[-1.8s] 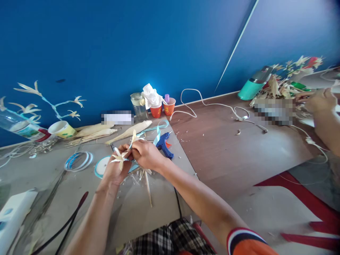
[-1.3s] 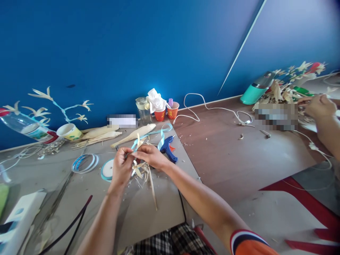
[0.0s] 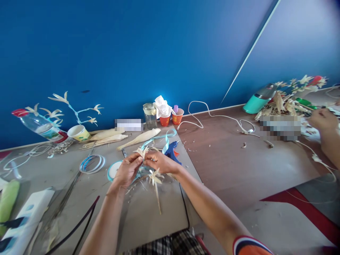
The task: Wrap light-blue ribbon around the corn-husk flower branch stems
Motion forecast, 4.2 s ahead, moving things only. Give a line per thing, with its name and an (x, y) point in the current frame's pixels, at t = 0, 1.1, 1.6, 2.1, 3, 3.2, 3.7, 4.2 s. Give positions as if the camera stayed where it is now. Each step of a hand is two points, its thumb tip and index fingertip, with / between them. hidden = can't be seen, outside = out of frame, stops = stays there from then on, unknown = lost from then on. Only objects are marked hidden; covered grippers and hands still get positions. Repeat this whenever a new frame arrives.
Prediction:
corn-husk flower branch: (147, 163) (143, 160) (138, 159) (140, 159) (141, 160) (143, 161) (146, 159) (142, 159)
left hand: (144, 158)/(144, 157) (140, 155)/(139, 156) (134, 152)/(130, 155) (137, 152)/(133, 153) (140, 153)/(134, 154) (142, 154)/(137, 154) (140, 157)/(144, 153) (142, 156)/(141, 156)
right hand: (144, 162)/(147, 166) (144, 166)/(146, 166) (143, 163)/(140, 164) (139, 162)/(143, 163) (136, 169)/(142, 169) (134, 169)/(141, 170) (140, 162)/(144, 163) (140, 160)/(147, 166)

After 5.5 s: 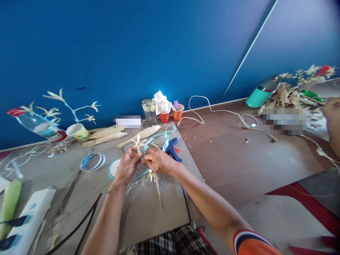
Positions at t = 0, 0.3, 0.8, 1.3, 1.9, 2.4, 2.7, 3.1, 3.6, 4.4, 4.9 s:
corn-husk flower branch: (142, 156) (143, 156) (140, 157) (140, 157) (141, 155) (143, 154) (151, 146) (150, 154) (144, 153) (142, 154) (146, 159)
light-blue ribbon: (166, 141) (165, 141) (165, 141) (165, 141) (164, 140) (165, 139) (144, 163) (163, 134) (133, 137) (132, 140) (143, 143)
left hand: (144, 153)/(139, 150) (145, 152)/(139, 149) (141, 152)/(138, 150) (141, 153)/(138, 151) (141, 152)/(141, 151) (142, 152)/(141, 149) (136, 152)/(141, 154) (145, 156)/(148, 159) (142, 154)/(140, 151) (141, 153)/(141, 150) (149, 157)/(146, 155)
right hand: (142, 162)/(149, 167) (142, 160)/(146, 161) (143, 160)/(145, 163) (144, 163)/(147, 165) (143, 159)/(142, 158) (145, 155)/(145, 157) (147, 149)/(149, 152) (146, 154)/(147, 157) (147, 153)/(148, 154) (146, 156)/(152, 157) (159, 146)/(159, 145)

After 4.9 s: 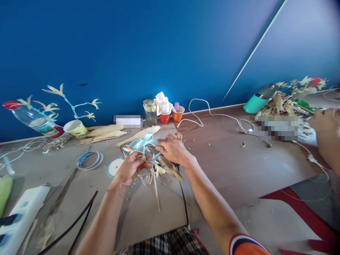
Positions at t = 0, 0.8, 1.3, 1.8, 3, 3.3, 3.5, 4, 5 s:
corn-husk flower branch: (146, 159) (133, 159) (142, 157) (158, 175) (157, 176) (156, 177) (145, 160) (139, 152) (139, 152)
light-blue ribbon: (143, 142) (159, 125) (152, 140) (170, 140) (166, 144) (170, 143) (163, 154) (175, 149) (175, 154)
left hand: (149, 157)/(146, 155) (131, 157)/(132, 151) (140, 155)/(139, 151) (157, 170)/(157, 168) (157, 169)/(157, 167) (156, 170)/(157, 167) (145, 157)/(144, 153) (139, 150)/(138, 148) (143, 153)/(139, 149)
right hand: (159, 146)/(159, 145) (191, 126)/(191, 123) (164, 140)/(165, 129) (183, 123)/(179, 130) (170, 134)/(164, 133) (173, 131)/(171, 126) (167, 142)/(167, 133) (148, 152)/(145, 151) (146, 150)/(154, 153)

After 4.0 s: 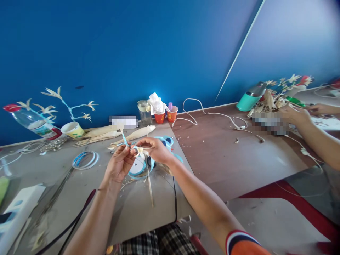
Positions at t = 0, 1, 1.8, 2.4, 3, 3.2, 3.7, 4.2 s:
left hand: (131, 146)/(130, 144) (134, 148)/(131, 144) (136, 150)/(132, 146) (134, 147)/(129, 148) (136, 148)/(131, 149) (137, 149)/(132, 150) (141, 151)/(136, 150) (142, 153)/(137, 153)
right hand: (139, 148)/(137, 147) (137, 144)/(145, 148) (136, 146)/(144, 152) (136, 150)/(140, 155) (138, 151)/(141, 155) (138, 151)/(140, 153) (140, 143)/(142, 146) (140, 141)/(143, 145)

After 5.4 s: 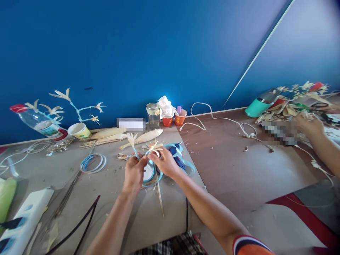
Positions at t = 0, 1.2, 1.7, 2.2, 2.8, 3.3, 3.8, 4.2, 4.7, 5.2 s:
corn-husk flower branch: (141, 155) (144, 154) (145, 154) (146, 155) (145, 156) (140, 153) (143, 153) (148, 153) (147, 155) (140, 162)
left hand: (149, 155)/(146, 158) (150, 157)/(144, 156) (150, 158)/(144, 157) (151, 159)/(145, 158) (149, 161)/(144, 158) (146, 157)/(141, 157) (150, 158)/(143, 157) (151, 160)/(147, 151) (151, 160)/(150, 159) (148, 157)/(147, 156)
right hand: (149, 155)/(150, 156) (151, 154)/(148, 153) (150, 152)/(154, 155) (151, 151)/(155, 156) (153, 152)/(152, 152) (153, 151)/(150, 148) (145, 155)/(148, 157) (150, 152)/(154, 156) (148, 153)/(151, 158) (143, 162)/(147, 166)

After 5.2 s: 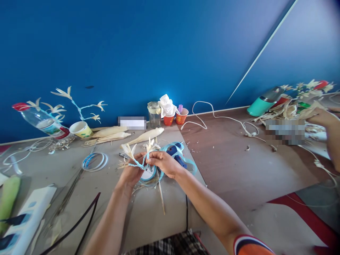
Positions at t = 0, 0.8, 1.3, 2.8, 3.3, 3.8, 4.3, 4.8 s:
corn-husk flower branch: (141, 161) (139, 163) (139, 173) (135, 173) (135, 172) (137, 171) (137, 172) (142, 174)
left hand: (148, 156)/(148, 155) (147, 159)/(146, 152) (144, 158)/(147, 158) (140, 154)/(142, 157) (141, 153)/(143, 158) (141, 152)/(143, 157) (144, 154)/(144, 156) (149, 158)/(147, 158)
right hand: (144, 161)/(148, 165) (144, 161)/(146, 164) (143, 160)/(147, 163) (147, 159)/(146, 165) (150, 154)/(153, 161) (151, 154)/(152, 161) (149, 159)/(153, 165) (148, 167)/(149, 169)

